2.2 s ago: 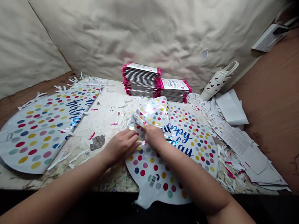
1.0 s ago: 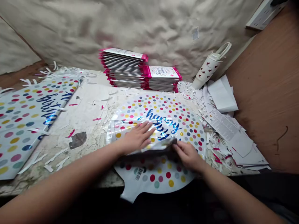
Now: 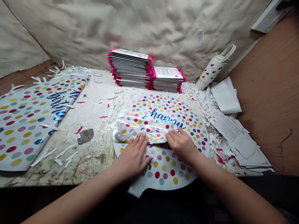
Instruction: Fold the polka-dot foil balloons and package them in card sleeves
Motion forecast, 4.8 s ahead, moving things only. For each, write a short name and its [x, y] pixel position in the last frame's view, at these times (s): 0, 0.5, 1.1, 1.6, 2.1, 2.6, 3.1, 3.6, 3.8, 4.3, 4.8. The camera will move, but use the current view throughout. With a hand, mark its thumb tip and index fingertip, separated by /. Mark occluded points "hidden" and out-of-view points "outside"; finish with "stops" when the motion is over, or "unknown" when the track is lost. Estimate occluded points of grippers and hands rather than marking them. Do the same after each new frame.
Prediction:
polka-dot foil balloon: [147, 132] [159, 155] [154, 138] [151, 135] [147, 133] [158, 127] [175, 167] [198, 143] [196, 137] [192, 138] [189, 141]
pink and white card sleeve: [236, 134] [236, 134] [236, 134] [236, 134] [236, 134] [246, 135] [173, 134] [156, 148] [153, 153] [150, 155] [153, 159]
left hand: [152, 158]/[149, 138] [146, 164]/[161, 157] [139, 162]/[153, 153] [142, 145]/[146, 137] [145, 141]/[140, 124] [152, 131]/[153, 127] [157, 162]/[167, 156] [149, 160]/[146, 156] [173, 145]/[173, 144] [174, 144]/[175, 142] [177, 149]/[176, 150]
right hand: [168, 142]/[159, 139] [173, 158]/[165, 150] [163, 135]/[162, 142] [159, 129]/[164, 135] [153, 130]/[154, 119] [210, 121]/[218, 111] [169, 152]/[161, 154] [204, 145]/[199, 140] [200, 139]/[198, 137] [197, 141]/[195, 137] [189, 133]/[193, 137]

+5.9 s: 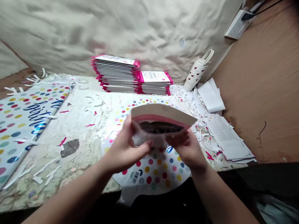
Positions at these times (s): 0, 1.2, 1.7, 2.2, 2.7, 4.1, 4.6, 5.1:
pink and white card sleeve: [161, 121] [158, 158] [158, 151] [143, 139] [143, 140] [143, 137] [144, 133] [147, 131]
right hand: [171, 138]/[171, 128] [157, 146]/[152, 147] [186, 131]/[185, 123] [160, 156]/[151, 152] [155, 158]/[155, 158] [147, 162]/[143, 154] [148, 156]/[140, 152] [149, 153]/[149, 157]

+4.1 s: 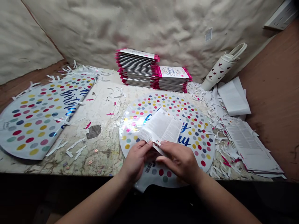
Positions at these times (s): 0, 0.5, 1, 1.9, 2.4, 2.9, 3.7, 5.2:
pink and white card sleeve: [161, 129] [162, 125] [165, 123] [217, 90] [173, 69] stops
polka-dot foil balloon: [182, 134] [182, 134] [182, 134] [182, 134] [182, 134] [173, 127] [176, 131] [167, 139]
left hand: [154, 142]/[156, 144] [158, 145]/[158, 152] [159, 142]/[155, 152] [184, 98]/[196, 91] [174, 75]/[174, 70] [162, 182]/[164, 179] [157, 173]/[160, 179] [128, 158]/[139, 156]
right hand: [163, 154]/[159, 146] [164, 148]/[157, 143] [165, 146]/[164, 150] [255, 118]/[252, 109] [227, 148]/[224, 142] [190, 178]/[178, 169] [192, 168]/[186, 156] [210, 160]/[204, 142]

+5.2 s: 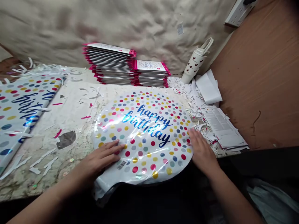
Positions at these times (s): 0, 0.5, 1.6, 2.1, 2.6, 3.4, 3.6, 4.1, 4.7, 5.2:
polka-dot foil balloon: [145, 134] [146, 119] [142, 114] [137, 115] [119, 112] [169, 70] [133, 115] [136, 138] [136, 137] [141, 139]
left hand: [110, 162]/[122, 158] [101, 134]/[110, 134] [138, 137]/[129, 120] [156, 144]/[146, 124] unknown
right hand: [191, 147]/[185, 132] [189, 129]/[184, 132] [182, 128]/[184, 119] [162, 107]/[171, 90] [123, 134]/[113, 125] [182, 91]/[182, 82] [155, 136]/[147, 129] [155, 152]/[146, 149] [155, 151]/[146, 150] [164, 148]/[155, 147]

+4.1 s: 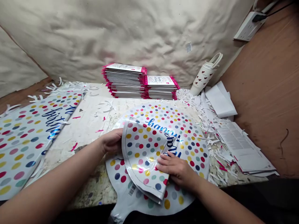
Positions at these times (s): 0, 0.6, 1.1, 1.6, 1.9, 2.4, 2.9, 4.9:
polka-dot foil balloon: [147, 156] [147, 154] [151, 157] [146, 147] [141, 145] [143, 145] [153, 155] [151, 148]
pink and white card sleeve: [242, 147] [242, 147] [242, 147] [242, 147] [242, 147] [242, 147] [242, 147] [244, 130]
left hand: [136, 131]/[142, 136] [118, 114]/[128, 117] [169, 150]/[175, 139] [119, 143]/[122, 134] [149, 173]/[149, 151] [149, 176]/[145, 152] [141, 167]/[151, 153] [141, 149]/[148, 143]
right hand: [166, 172]/[156, 167] [166, 171]/[157, 168] [175, 168]/[166, 166] [171, 139]/[174, 149] [164, 131]/[168, 139] [163, 152]/[161, 132] [176, 165]/[180, 145] [244, 132]/[241, 129]

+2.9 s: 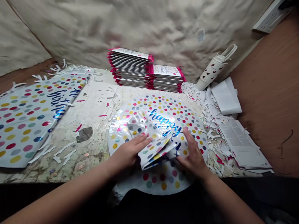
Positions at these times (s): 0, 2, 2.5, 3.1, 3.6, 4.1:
polka-dot foil balloon: [154, 142] [152, 135] [159, 160] [185, 131] [183, 142] [181, 143]
pink and white card sleeve: [243, 144] [247, 126] [156, 133] [147, 155] [145, 158] [141, 160]
left hand: [141, 152]/[152, 140] [143, 134]/[150, 130] [147, 153]/[158, 150] [164, 144]/[166, 143] [168, 143]/[168, 145] [167, 150]/[167, 152]
right hand: [175, 153]/[182, 134] [246, 128]/[243, 126] [171, 162]/[164, 146] [193, 131]/[192, 130] [189, 141]/[187, 139] [180, 137]/[178, 135]

